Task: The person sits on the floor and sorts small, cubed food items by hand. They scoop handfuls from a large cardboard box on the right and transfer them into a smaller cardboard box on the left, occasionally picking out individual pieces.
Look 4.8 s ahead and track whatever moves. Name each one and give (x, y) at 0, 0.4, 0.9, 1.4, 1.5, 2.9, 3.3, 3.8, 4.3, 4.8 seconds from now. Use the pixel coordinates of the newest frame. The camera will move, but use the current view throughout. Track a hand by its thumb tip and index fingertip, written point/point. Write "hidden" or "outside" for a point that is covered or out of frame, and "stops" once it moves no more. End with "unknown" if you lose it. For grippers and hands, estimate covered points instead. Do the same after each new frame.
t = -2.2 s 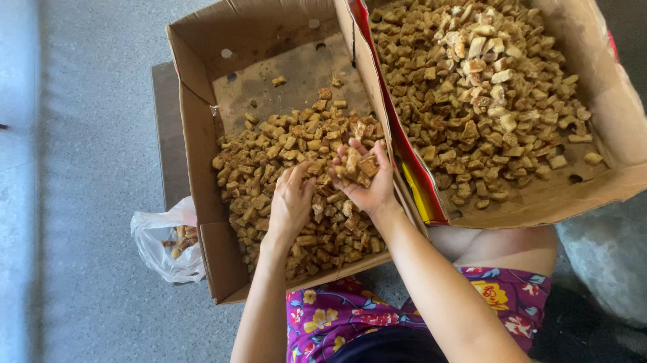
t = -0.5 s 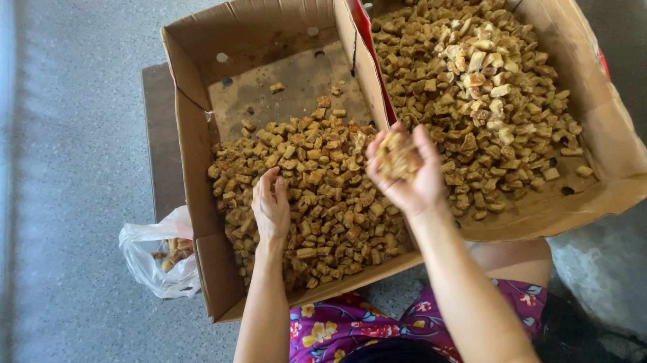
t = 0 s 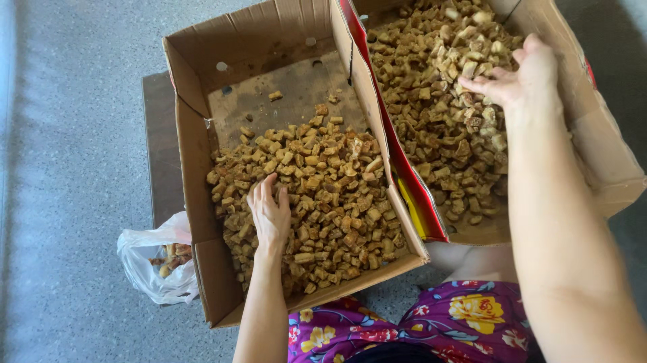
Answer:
handful of fried food cubes: hidden hidden hidden (349, 191) (346, 192) (361, 183) (360, 182) (356, 181) (366, 179) (363, 180)
left hand: (282, 190)/(272, 175) (315, 208)/(295, 194) (318, 236)/(310, 210) (337, 187)/(327, 162) (319, 176)/(311, 158) (274, 178)/(269, 170) (209, 210)/(220, 202) (155, 246)/(145, 233) (323, 194)/(315, 171) (326, 196)/(314, 181)
right hand: (530, 38)/(514, 51) (359, 151)/(357, 156) (360, 169)/(357, 171) (355, 163)/(329, 171) (356, 160)/(332, 165) (369, 161)/(357, 168) (362, 158)/(353, 167) (363, 157)/(348, 161) (381, 152)/(357, 164) (374, 154)/(357, 161)

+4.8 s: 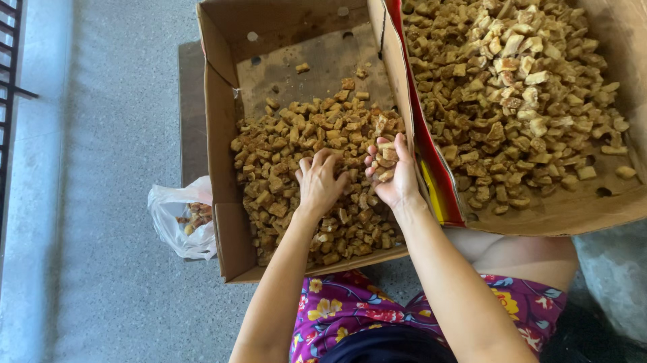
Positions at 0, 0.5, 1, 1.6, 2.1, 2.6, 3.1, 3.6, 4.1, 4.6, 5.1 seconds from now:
handful of fried food cubes: (386, 161) (380, 162) (373, 161) (377, 164) (374, 164) (381, 158) (372, 162) (377, 166) (375, 164) (372, 167) (418, 156)
left hand: (346, 175)/(336, 158) (347, 171)/(344, 153) (340, 193)/(328, 163) (323, 188)/(324, 176) (346, 169)/(374, 142) (353, 192)/(345, 170) (316, 179)/(325, 167) (351, 157)/(376, 132) (349, 162)/(346, 149) (334, 144)/(343, 147) (316, 161)/(315, 157)
right hand: (401, 134)/(382, 141) (396, 140)/(380, 140) (392, 140)/(369, 134) (402, 142)/(376, 142) (404, 136)/(366, 137) (411, 132)/(376, 135) (404, 136)/(364, 134) (402, 137)/(366, 139) (401, 134)/(367, 133) (400, 136)/(363, 135) (452, 122)/(419, 120)

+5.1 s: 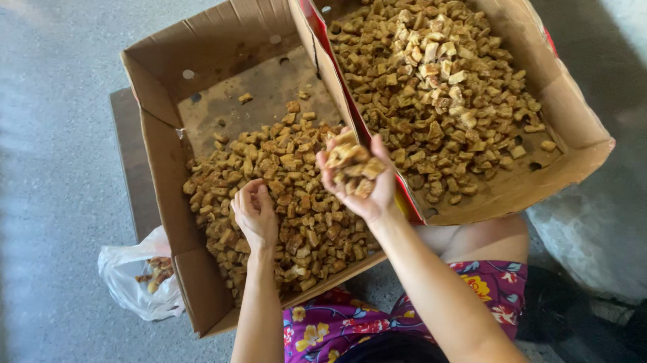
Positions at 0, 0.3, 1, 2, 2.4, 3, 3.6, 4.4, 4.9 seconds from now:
handful of fried food cubes: (353, 167) (490, 111) hidden hidden hidden hidden hidden hidden hidden
handful of fried food cubes: hidden hidden hidden hidden hidden (334, 200) (304, 190) (314, 179) (318, 176)
left hand: (263, 189)/(262, 185) (275, 186)/(271, 182) (309, 169)/(301, 148) (288, 197)/(309, 199) (314, 213)/(319, 197) (310, 170)/(288, 152) (272, 175)/(292, 170) (277, 208)/(275, 190) (279, 195)/(274, 188)
right hand: (376, 131)/(344, 135) (516, 78)/(486, 79) (327, 190)/(314, 190) (309, 205)/(302, 195) (327, 187)/(318, 187) (334, 179)/(330, 181) (315, 164)/(297, 173) (332, 150)/(305, 155) (339, 148)/(310, 147)

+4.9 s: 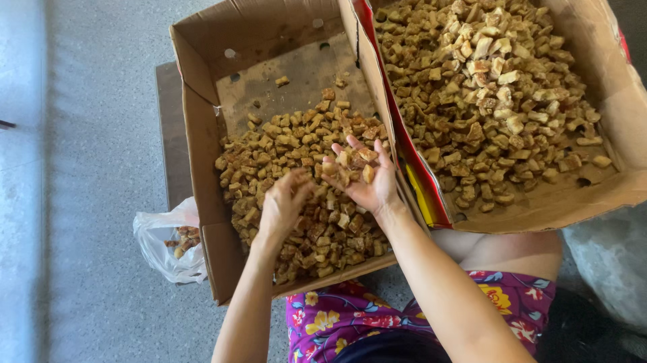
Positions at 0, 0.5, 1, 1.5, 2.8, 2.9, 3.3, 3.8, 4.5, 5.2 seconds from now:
handful of fried food cubes: (354, 166) (350, 169) (353, 167) (353, 170) (347, 170) (345, 171) (346, 175) (346, 175) (345, 176) (511, 81)
left hand: (312, 181)/(307, 173) (338, 149)/(341, 142) (334, 229)/(343, 206) (325, 226)/(327, 198) (295, 156)/(298, 145) (300, 166)/(299, 156) (312, 171)/(311, 160) (322, 183)/(319, 168) (271, 188)/(269, 176) (279, 174)/(240, 158)
right hand: (380, 141)/(349, 135) (371, 140)/(342, 156) (375, 141)/(348, 137) (374, 142)/(347, 136) (365, 143)/(339, 140) (365, 143)/(338, 142) (363, 146)/(333, 146) (362, 147)/(333, 147) (356, 144)/(330, 146) (489, 68)/(509, 46)

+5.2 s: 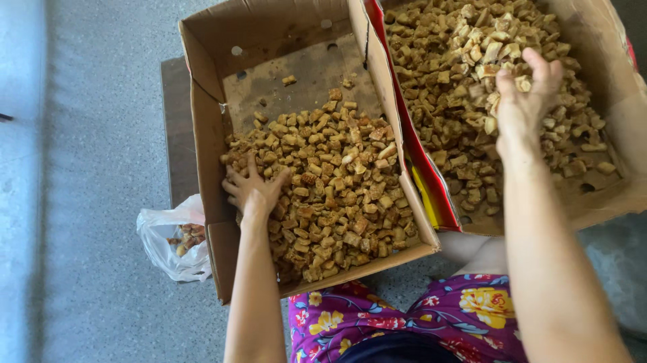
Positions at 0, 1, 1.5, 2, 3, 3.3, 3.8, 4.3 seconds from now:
left hand: (287, 172)/(248, 154) (351, 161)/(347, 135) (339, 160)/(337, 143) (344, 155)/(349, 133) (334, 158)/(336, 152) (327, 160)/(326, 142) (339, 208)/(320, 182) (334, 188)/(342, 153)
right hand: (503, 75)/(524, 55) (383, 143)/(357, 143) (390, 144)/(351, 141) (392, 143)/(345, 143) (374, 148)/(351, 157) (378, 151)/(356, 145) (393, 146)/(374, 140) (384, 149)/(357, 139)

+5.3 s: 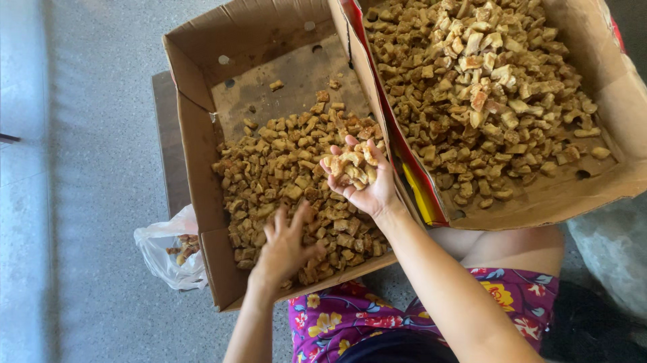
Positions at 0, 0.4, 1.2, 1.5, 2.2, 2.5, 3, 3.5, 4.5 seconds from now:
handful of fried food cubes: (352, 166) (475, 78) hidden hidden hidden hidden hidden hidden hidden
handful of fried food cubes: hidden hidden (349, 163) (348, 169) (353, 163) (354, 164) (349, 175) (348, 177) (355, 171)
left hand: (323, 244)/(304, 199) (334, 252)/(322, 213) (331, 157)/(343, 145) (317, 157)/(322, 130) (362, 246)/(360, 207) (330, 221)/(329, 198) (345, 148)/(350, 143) (342, 144)/(349, 127) (327, 208)/(314, 191)
right hand: (371, 142)/(349, 140) (505, 43)/(478, 47) (358, 144)/(340, 155) (364, 147)/(341, 143) (373, 142)/(347, 138) (375, 141)/(349, 139) (370, 142)/(337, 146) (365, 143)/(331, 150) (373, 144)/(349, 142)

